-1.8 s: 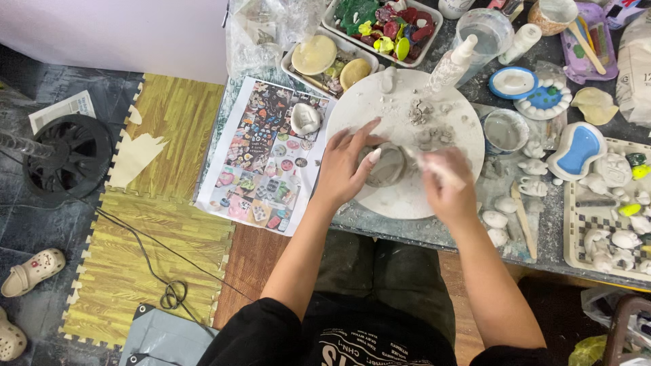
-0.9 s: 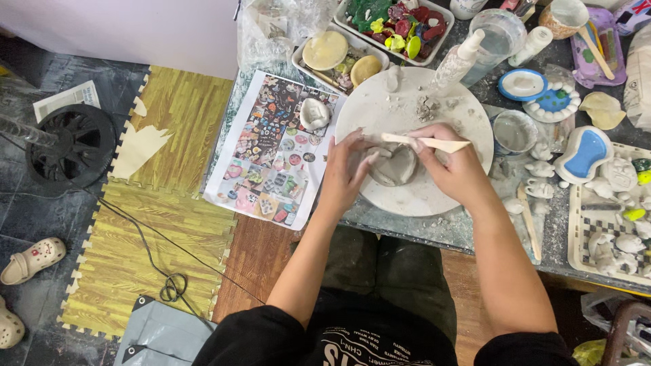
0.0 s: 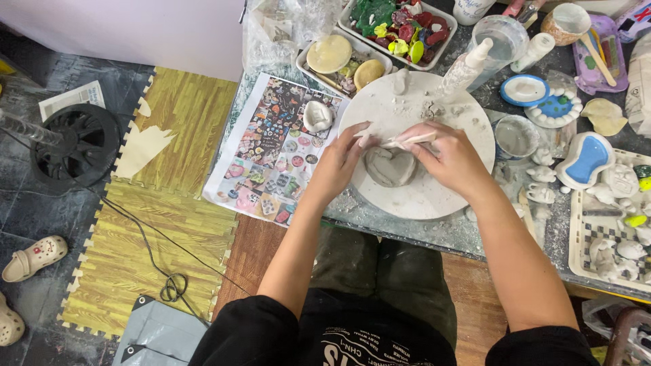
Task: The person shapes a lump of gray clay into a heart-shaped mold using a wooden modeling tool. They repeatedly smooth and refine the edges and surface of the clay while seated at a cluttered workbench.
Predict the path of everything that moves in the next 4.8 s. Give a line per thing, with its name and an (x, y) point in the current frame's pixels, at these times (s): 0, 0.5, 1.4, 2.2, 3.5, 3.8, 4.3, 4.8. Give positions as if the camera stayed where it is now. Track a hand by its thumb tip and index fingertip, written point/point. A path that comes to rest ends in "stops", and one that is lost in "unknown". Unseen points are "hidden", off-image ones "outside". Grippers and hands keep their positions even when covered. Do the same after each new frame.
wooden modeling tool: (409, 139) (430, 146) (422, 153) stops
left hand: (362, 144)/(368, 123) (364, 144)/(372, 127) (361, 144)/(370, 128) (368, 154)/(373, 127) (363, 152)/(367, 124) (367, 155)/(363, 124) stops
right hand: (409, 145)/(404, 138) (429, 137)/(433, 113) (404, 183)/(417, 172) (396, 191)/(399, 176) (405, 184)/(409, 171) (395, 180)/(396, 163) (393, 174)/(399, 166) (400, 172)/(401, 160)

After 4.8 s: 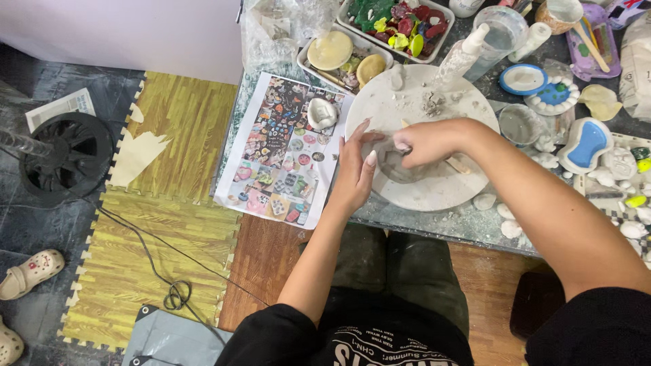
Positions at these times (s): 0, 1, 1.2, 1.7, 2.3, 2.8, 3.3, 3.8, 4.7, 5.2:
right hand: (404, 169)/(404, 157) (403, 171)/(407, 157) (402, 172)/(405, 159) (404, 172)/(406, 161) (397, 168)/(401, 159) (409, 166)/(408, 154) (410, 155)/(417, 142) (397, 172)/(398, 160) (405, 182)/(394, 175) (418, 198)/(408, 184)

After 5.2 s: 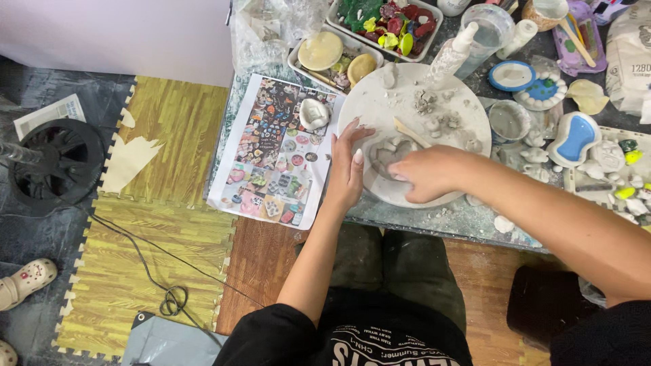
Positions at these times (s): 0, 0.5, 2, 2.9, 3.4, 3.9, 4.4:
wooden modeling tool: (424, 143) (424, 143) (424, 143) (458, 147) (456, 127) (415, 125) (411, 133)
left hand: (359, 151)/(356, 119) (373, 151)/(361, 122) (359, 135)/(364, 124) (412, 169)/(410, 115) (397, 180)/(357, 126) (387, 176)/(360, 127) (391, 176)/(346, 120)
right hand: (413, 195)/(404, 181) (416, 195)/(413, 181) (449, 168)/(453, 149) (456, 157)/(463, 151) (446, 130)/(450, 124) (415, 133)/(407, 122) (416, 143)/(408, 132)

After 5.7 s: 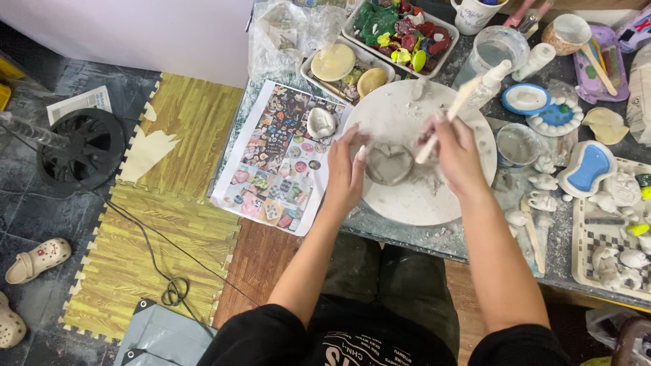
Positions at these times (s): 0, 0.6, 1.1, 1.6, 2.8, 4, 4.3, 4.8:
wooden modeling tool: (448, 119) (424, 118) (409, 128) (413, 132) (423, 129) (426, 130) (426, 133) (435, 127)
left hand: (363, 154)/(357, 128) (386, 178)/(363, 135) (395, 185)/(367, 131) (395, 187)/(364, 131) (394, 183)/(367, 128) (384, 155)/(412, 98) (384, 158)/(412, 99) (390, 157)/(403, 102)
right hand: (441, 112)/(430, 118) (412, 119)/(408, 112) (396, 131)/(399, 132) (401, 135)/(402, 134) (410, 131)/(411, 127) (409, 131)/(411, 138) (409, 137)/(412, 141) (420, 129)/(421, 129)

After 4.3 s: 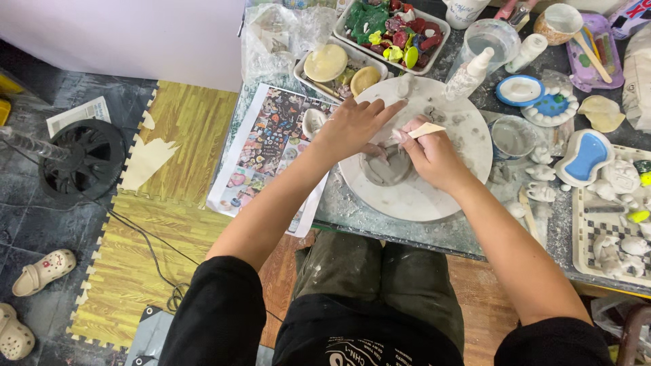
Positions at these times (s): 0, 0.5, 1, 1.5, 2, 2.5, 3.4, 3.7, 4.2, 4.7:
wooden modeling tool: (417, 132) (426, 126) (416, 132) (432, 121) (440, 147) (454, 143) (426, 155) (409, 162) (525, 150) (458, 165)
left hand: (377, 158)/(402, 99) (383, 157)/(394, 102) (394, 190)/(348, 131) (390, 191)/(355, 127) (393, 195)/(375, 132) (395, 193)/(379, 132) (376, 170)/(358, 130) (361, 158)/(352, 130) (363, 164)/(363, 149) (372, 175)/(370, 157)
right hand: (400, 137)/(404, 141) (411, 129)/(412, 128) (410, 134)/(407, 133) (424, 124)/(420, 124) (430, 149)/(427, 143) (440, 141)/(442, 138) (413, 155)/(414, 149) (400, 162)/(396, 154) (515, 146)/(529, 134) (462, 157)/(478, 143)

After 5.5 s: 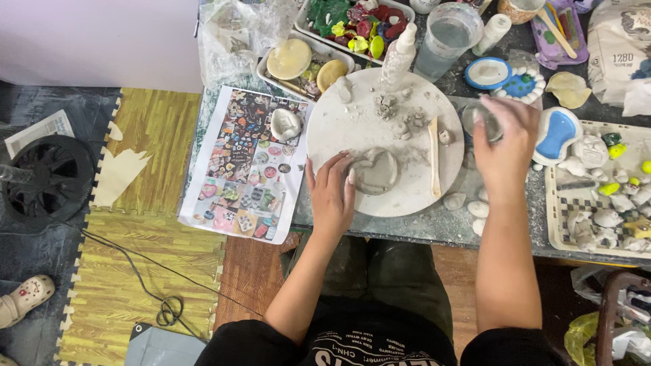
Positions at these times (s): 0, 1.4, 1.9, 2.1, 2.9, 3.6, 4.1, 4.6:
left hand: (350, 177)/(349, 160) (346, 173)/(346, 157) (346, 174)/(346, 158) (346, 174)/(346, 159) (343, 174)/(342, 156) (343, 178)/(333, 152) stops
right hand: (477, 118)/(481, 101) (450, 153)/(460, 134) (456, 151)/(469, 126) (454, 155)/(462, 130) (456, 162)/(462, 144) (367, 175)/(359, 161) (367, 169)/(362, 155) (368, 173)/(362, 161)

